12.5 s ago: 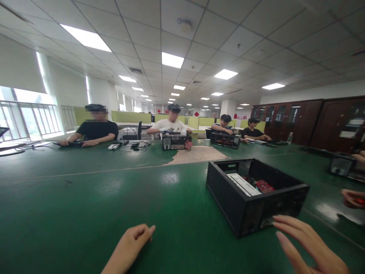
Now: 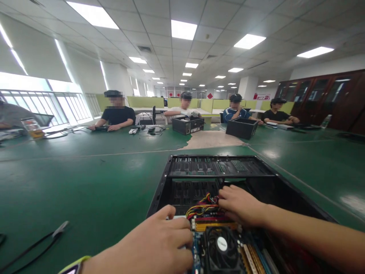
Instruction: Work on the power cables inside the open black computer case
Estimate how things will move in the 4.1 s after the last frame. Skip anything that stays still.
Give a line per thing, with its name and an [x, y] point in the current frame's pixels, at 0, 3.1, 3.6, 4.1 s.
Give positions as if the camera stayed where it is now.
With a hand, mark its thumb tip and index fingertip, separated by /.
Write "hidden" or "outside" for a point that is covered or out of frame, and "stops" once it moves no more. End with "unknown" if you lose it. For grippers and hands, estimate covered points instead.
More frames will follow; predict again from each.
open black computer case with CPU fan: [228, 213] [166, 202] stops
bundle of multicolored power cables: [204, 205] [178, 205] [174, 203] [170, 202]
left hand: outside/[191, 273] [157, 234]/[168, 221] [151, 230]/[161, 217] [151, 230]/[160, 220]

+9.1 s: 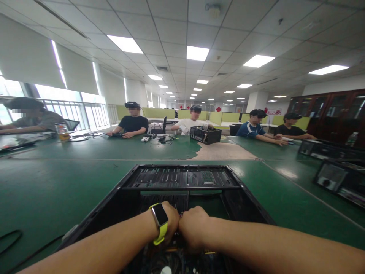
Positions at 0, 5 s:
bundle of multicolored power cables: [180, 217] [191, 222]
black computer case with vented rear: [341, 181] [236, 156]
left hand: [158, 248]/[171, 234] [168, 247]/[172, 233]
right hand: [187, 254]/[183, 233] [255, 164]/[258, 166]

